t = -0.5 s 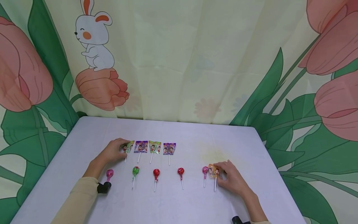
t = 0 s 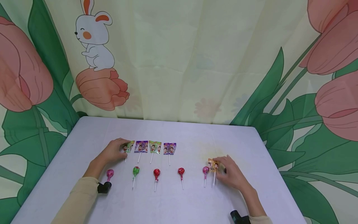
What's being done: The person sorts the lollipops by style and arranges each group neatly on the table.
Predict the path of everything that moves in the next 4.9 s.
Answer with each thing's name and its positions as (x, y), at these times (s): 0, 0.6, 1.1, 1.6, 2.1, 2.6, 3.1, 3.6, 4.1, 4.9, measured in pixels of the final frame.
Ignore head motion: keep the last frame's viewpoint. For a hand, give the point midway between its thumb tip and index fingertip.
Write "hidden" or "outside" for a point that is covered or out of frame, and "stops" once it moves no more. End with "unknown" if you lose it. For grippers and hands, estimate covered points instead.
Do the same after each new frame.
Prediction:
orange packet lollipop: (213, 166) (207, 161) (200, 157) (193, 154) (188, 151) (184, 151) stops
right hand: (217, 168) (210, 162) (203, 160) (196, 156) (190, 152) (187, 151) (187, 152) (188, 154) (183, 161) (171, 170)

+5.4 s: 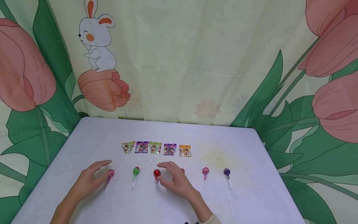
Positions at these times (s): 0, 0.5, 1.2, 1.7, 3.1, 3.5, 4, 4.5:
pink round lollipop: (111, 174) (111, 174) (111, 173) (111, 173) (122, 170) stops
left hand: (112, 169) (112, 176) (114, 174) (114, 174) (124, 170) stops
right hand: (159, 173) (143, 175) (135, 171) (133, 172) (134, 173) (134, 171) (132, 169) (132, 168)

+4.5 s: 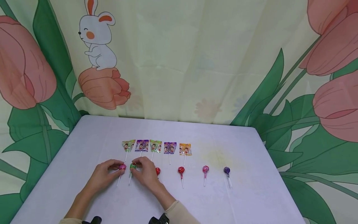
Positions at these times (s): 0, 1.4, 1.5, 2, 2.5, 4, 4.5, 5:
red round lollipop: (158, 171) (158, 171) (158, 171) (157, 171) (157, 170) (154, 169) (148, 168) (143, 166)
right hand: (132, 166) (145, 171) (147, 171) (154, 171) (155, 171) (153, 170) (146, 168) (142, 167)

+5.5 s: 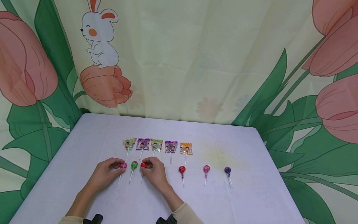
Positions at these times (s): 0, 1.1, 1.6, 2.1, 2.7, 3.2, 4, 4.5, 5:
right hand: (143, 166) (148, 167) (153, 172) (164, 171) (174, 168) (181, 167) stops

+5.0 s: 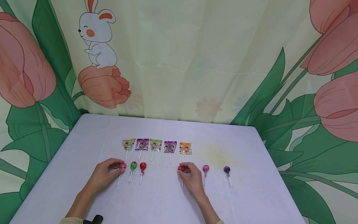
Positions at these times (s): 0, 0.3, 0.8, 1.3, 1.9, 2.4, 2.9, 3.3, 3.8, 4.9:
red round lollipop: (181, 169) (178, 169) (171, 167) (163, 165) (155, 165) stops
right hand: (180, 169) (177, 169) (171, 167) (162, 166) (154, 166) (153, 166) (153, 165) (157, 166) (164, 169) (182, 170)

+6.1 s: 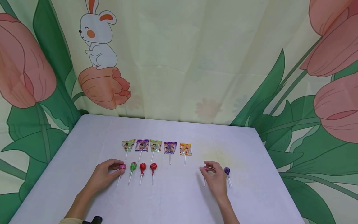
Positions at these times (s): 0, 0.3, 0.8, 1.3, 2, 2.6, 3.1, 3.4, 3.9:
pink round lollipop: (205, 169) (206, 169) (205, 169) (205, 169) (202, 167) (195, 167) (185, 168) (180, 168) (170, 166)
right hand: (204, 167) (207, 167) (207, 169) (207, 169) (203, 167) (195, 167) (184, 168) (179, 168) (170, 166)

